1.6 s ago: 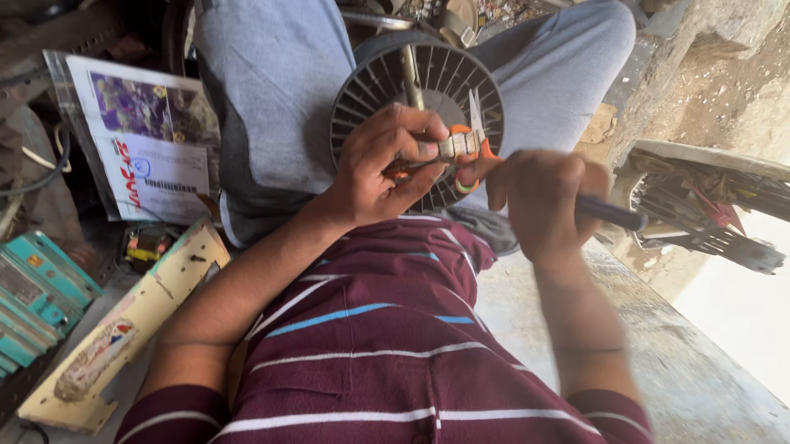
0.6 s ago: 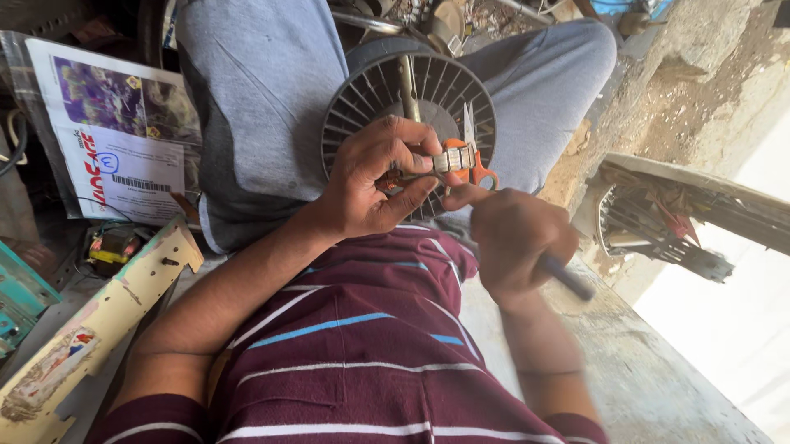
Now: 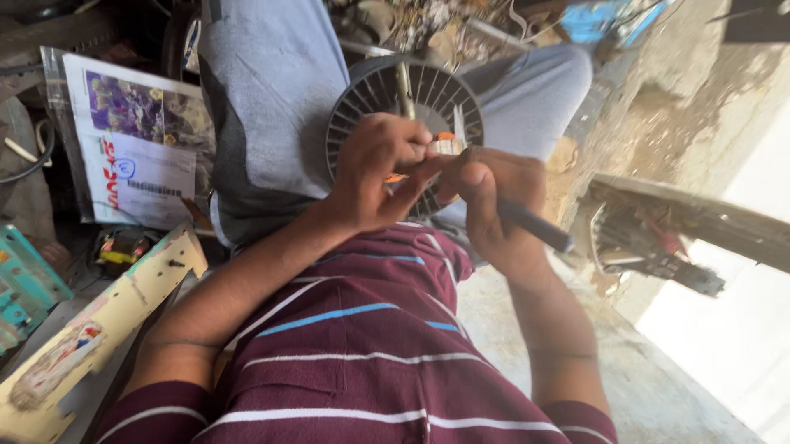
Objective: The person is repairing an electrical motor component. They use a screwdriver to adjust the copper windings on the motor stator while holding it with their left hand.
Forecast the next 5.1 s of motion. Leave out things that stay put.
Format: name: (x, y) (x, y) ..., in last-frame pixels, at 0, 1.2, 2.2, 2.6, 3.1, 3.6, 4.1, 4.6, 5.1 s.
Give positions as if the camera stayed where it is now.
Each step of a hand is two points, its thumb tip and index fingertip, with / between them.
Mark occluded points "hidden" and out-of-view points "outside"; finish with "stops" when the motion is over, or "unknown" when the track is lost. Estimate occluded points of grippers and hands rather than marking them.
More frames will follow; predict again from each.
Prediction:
blue-handled screwdriver: (504, 207) (492, 210) (482, 202) (484, 186) (461, 198) (483, 217) (462, 226) (446, 215) (451, 209)
left hand: (439, 173)/(422, 156) (445, 183)/(436, 126) (416, 161)/(407, 139) (419, 161)/(410, 141) (423, 160)/(412, 140) (422, 163)/(420, 134) (419, 165)/(419, 139) (421, 161)/(422, 138) (420, 165)/(416, 136)
right hand: (475, 165)/(448, 194) (599, 286)/(519, 251) (609, 262)/(544, 265) (599, 201)/(550, 226) (517, 239)/(474, 233) (532, 257)/(499, 241) (464, 241)/(472, 223) (449, 248)/(458, 209) (458, 242)/(451, 206)

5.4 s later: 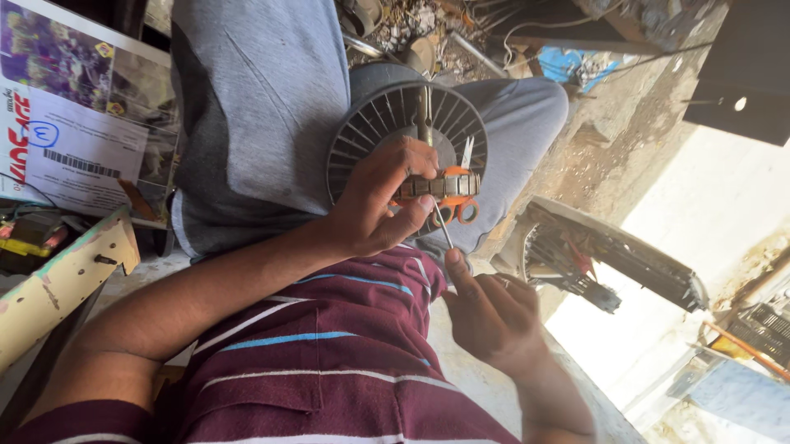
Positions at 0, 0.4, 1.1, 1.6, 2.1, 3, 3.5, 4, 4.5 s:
motor stator with copper windings: (434, 186) (433, 182) (429, 175) (445, 171) (445, 174) (431, 183) stops
blue-handled screwdriver: (452, 249) (452, 230) (440, 228) (456, 225) (458, 239) (456, 289) (464, 234) (466, 226) (490, 240)
left hand: (428, 201)/(429, 177) (433, 199)/(426, 174) (421, 201)/(424, 156) (422, 182)/(432, 158) (417, 180)/(439, 158) (441, 219)/(451, 151) (439, 213)/(430, 163) (424, 193)/(418, 168) (423, 194)/(416, 169)
right hand: (446, 291)/(458, 254) (477, 309)/(461, 300) (446, 318)/(463, 298) (451, 339)/(490, 297) (453, 344)/(469, 305) (457, 396)/(479, 368) (550, 300)/(514, 298) (558, 289)/(513, 287) (557, 289)/(524, 277)

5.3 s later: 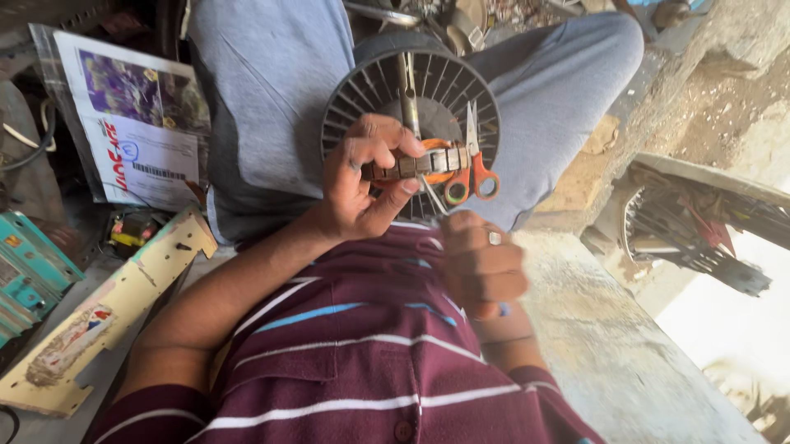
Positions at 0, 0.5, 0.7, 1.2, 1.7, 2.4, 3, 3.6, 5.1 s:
motor stator with copper windings: (420, 163) (415, 164) (410, 162) (424, 161) (418, 164) (417, 152) (426, 144) (431, 147) (440, 170)
blue-handled screwdriver: (453, 228) (453, 237) (453, 231) (440, 244) (456, 233) (447, 237) (455, 235) (442, 242) (453, 265)
left hand: (418, 178)/(388, 160) (416, 180)/(390, 158) (414, 178)/(386, 153) (417, 181)/(392, 154) (416, 181)/(392, 145) (417, 177)/(393, 126) (426, 175)/(394, 121) (423, 175)/(400, 125) (451, 185)/(443, 155)
right hand: (493, 291)/(487, 279) (455, 303)/(468, 289) (443, 295)/(456, 283) (422, 315)/(437, 285) (454, 310)/(467, 283) (419, 298)/(451, 273) (445, 303)/(468, 280) (411, 302)/(443, 283) (420, 323)/(435, 292)

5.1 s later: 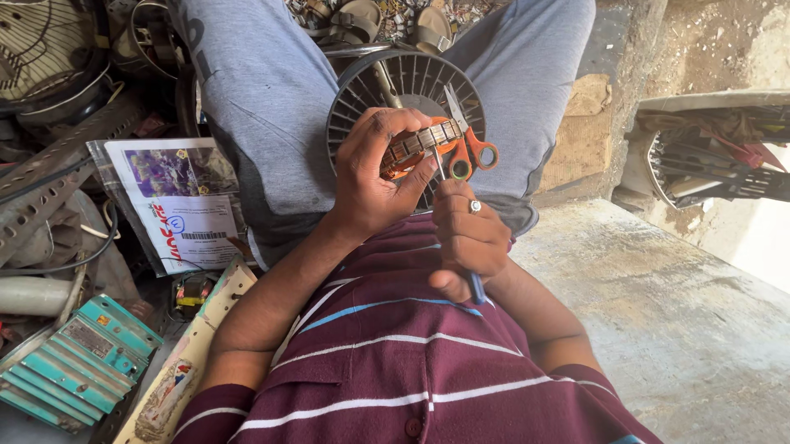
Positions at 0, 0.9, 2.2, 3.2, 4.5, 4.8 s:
motor stator with copper windings: (420, 142) (431, 139) (431, 137) (415, 114) (413, 145) (406, 141)
blue-handled screwdriver: (456, 222) (448, 217) (521, 180) (437, 197) (440, 192) (426, 172)
left hand: (435, 153)/(416, 126) (434, 146)/(422, 142) (435, 145)/(417, 140) (422, 133)/(397, 101) (430, 181)/(410, 134) (419, 170)/(396, 122)
right hand: (436, 280)/(449, 256) (417, 277)/(432, 242) (582, 236)/(500, 214) (446, 261)/(461, 250) (479, 258)/(480, 250) (466, 248)/(470, 240)

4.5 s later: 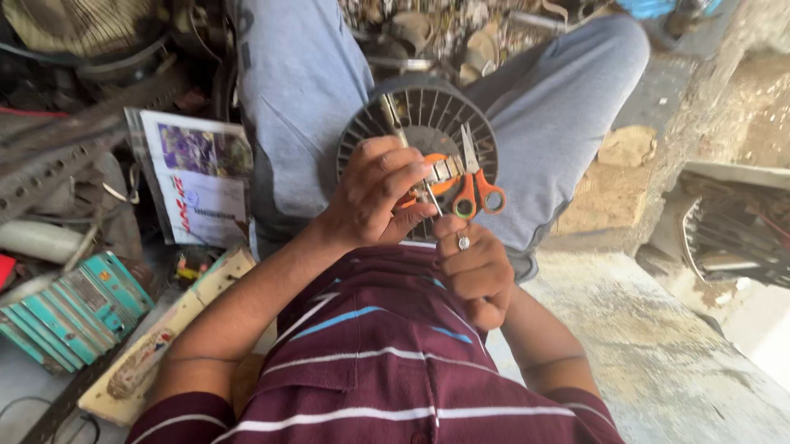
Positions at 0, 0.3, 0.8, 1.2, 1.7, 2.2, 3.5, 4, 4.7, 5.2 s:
motor stator with copper windings: (425, 176) (419, 171) (427, 158) (432, 166) (433, 176) (428, 181) (425, 177) (435, 174) (439, 176) (441, 175)
blue-handled screwdriver: (444, 223) (434, 202) (432, 188) (431, 185) (494, 253) (490, 248) (570, 289) (477, 221) (470, 208) (467, 207)
left hand: (436, 212)/(423, 166) (428, 199)/(412, 153) (419, 173)/(416, 178) (423, 183)/(423, 180) (444, 199)/(446, 116) (445, 201)/(432, 153) (431, 158)/(439, 147) (433, 156)/(433, 148) stops
right hand: (469, 296)/(473, 286) (458, 283)/(464, 275) (448, 256)/(461, 253) (447, 256)/(468, 249) (510, 332)/(510, 325) (532, 326)/(526, 309) (570, 306)/(573, 298) (441, 201)/(445, 197) stops

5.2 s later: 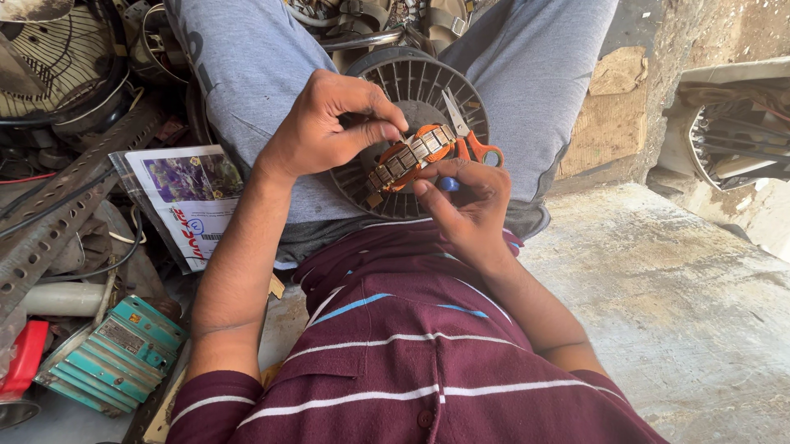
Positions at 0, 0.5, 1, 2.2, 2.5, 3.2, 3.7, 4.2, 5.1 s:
motor stator with copper windings: (412, 157) (413, 154) (417, 155) (407, 152) (407, 152) (389, 158) (394, 158) (398, 157) (398, 153)
blue-handled screwdriver: (448, 184) (449, 179) (453, 183) (553, 206) (612, 221) (454, 223) (441, 235) (432, 237) (433, 228)
left hand: (402, 134)/(401, 128) (414, 123)/(401, 127) (406, 124)/(389, 123) (367, 103)/(360, 111) (367, 155)/(356, 137) (406, 167)/(382, 143) (407, 167)/(384, 155) stops
right hand: (420, 184)/(421, 179) (428, 174)/(427, 179) (429, 171)/(431, 177) (558, 224)/(541, 211) (673, 252)/(604, 253) (509, 296)/(494, 273) (450, 306)/(454, 287) (452, 316)/(432, 291) (462, 314)/(444, 280)

